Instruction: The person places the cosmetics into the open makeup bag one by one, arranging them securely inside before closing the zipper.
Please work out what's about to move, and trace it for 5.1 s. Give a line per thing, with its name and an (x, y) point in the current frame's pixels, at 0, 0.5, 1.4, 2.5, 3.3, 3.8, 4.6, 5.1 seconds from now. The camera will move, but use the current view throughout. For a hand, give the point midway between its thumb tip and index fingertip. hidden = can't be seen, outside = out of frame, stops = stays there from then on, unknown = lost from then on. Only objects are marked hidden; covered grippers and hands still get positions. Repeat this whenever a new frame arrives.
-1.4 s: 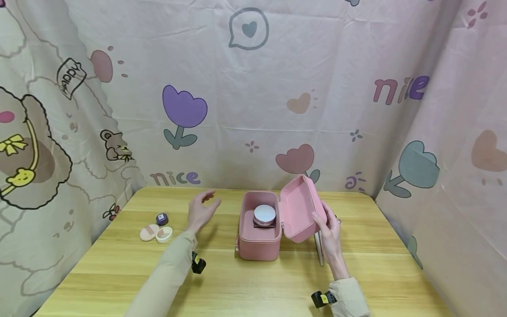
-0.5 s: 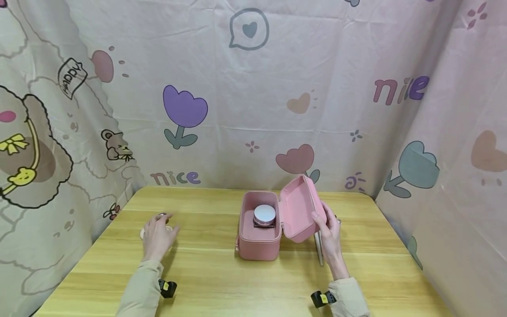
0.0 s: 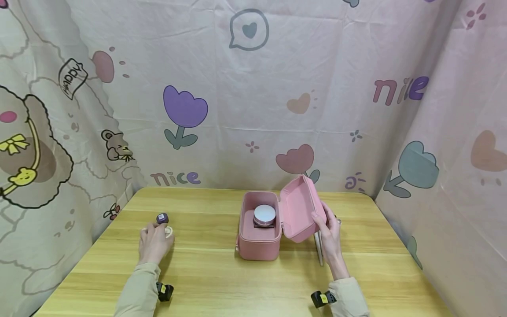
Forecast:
small round cream powder compact: (166, 232) (167, 232) (182, 233) (184, 230) (203, 223) (221, 216) (247, 215) (259, 220)
left hand: (161, 232) (160, 237) (177, 239) (177, 230) (197, 222) (216, 215) (245, 216) (258, 221)

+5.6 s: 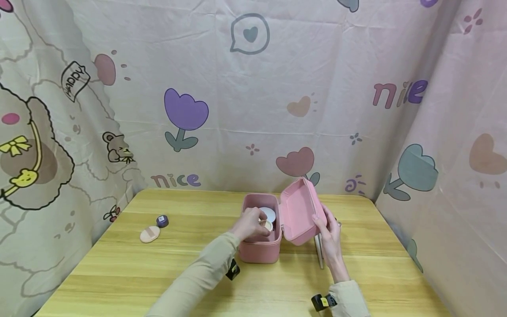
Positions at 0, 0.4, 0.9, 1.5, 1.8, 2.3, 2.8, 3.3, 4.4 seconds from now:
small round cream powder compact: (266, 227) (270, 230) (270, 231) (270, 235) stops
left hand: (263, 229) (266, 232) (267, 235) (267, 236) (268, 234) (266, 214) (225, 190) (160, 188) (157, 222)

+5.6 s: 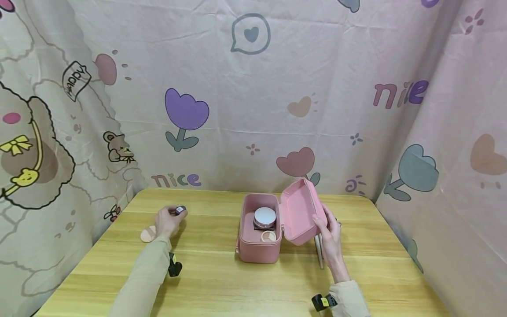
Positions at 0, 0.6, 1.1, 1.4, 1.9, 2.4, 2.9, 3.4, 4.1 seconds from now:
small purple jar: (180, 210) (205, 200) (229, 200) (240, 204) (256, 209) (267, 214) (269, 222) (271, 226) (271, 230)
left hand: (173, 212) (199, 201) (224, 201) (237, 206) (253, 213) (263, 217) (267, 226) stops

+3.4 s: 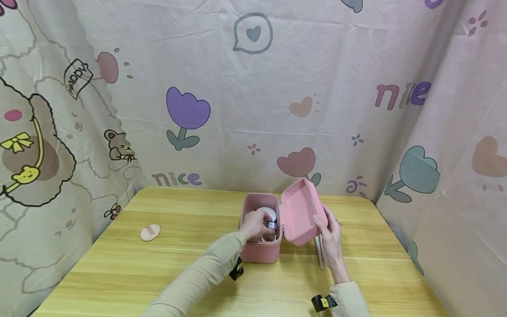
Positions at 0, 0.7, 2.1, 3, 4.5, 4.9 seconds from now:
peach powder puff: (150, 232) (150, 232) (150, 232) hidden (158, 226) (172, 218)
left hand: (268, 230) (268, 228) (179, 193) (144, 221) (149, 228) (164, 219)

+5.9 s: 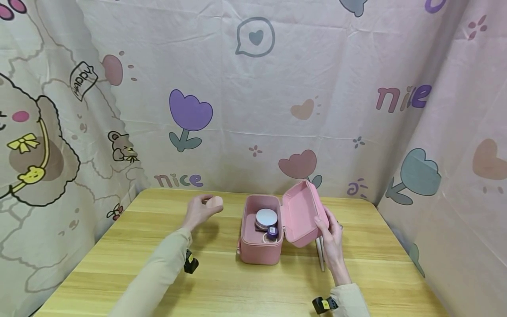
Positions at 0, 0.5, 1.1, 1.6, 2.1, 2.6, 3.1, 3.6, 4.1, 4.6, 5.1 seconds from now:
peach powder puff: (215, 203) (238, 200) (256, 203) (263, 204) (268, 211) (262, 213) stops
left hand: (211, 203) (235, 201) (253, 204) (261, 206) (263, 202) (252, 199) (245, 200) (243, 200) (241, 201) (237, 203) (233, 206)

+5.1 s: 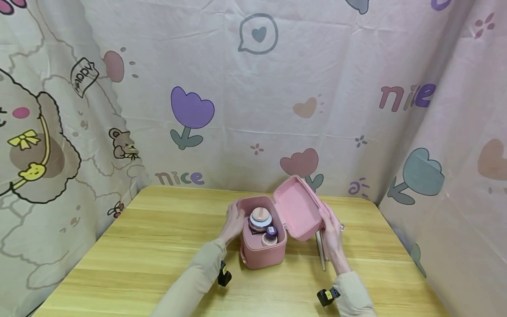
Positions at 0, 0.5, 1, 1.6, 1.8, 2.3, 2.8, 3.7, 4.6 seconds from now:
left hand: (235, 205) (230, 212) (227, 217) (225, 221) (226, 223) (230, 218) (231, 209) (227, 215) (225, 222)
right hand: (318, 205) (316, 201) (312, 197) (306, 192) (305, 190) (310, 213) (291, 232) (291, 227) (289, 225)

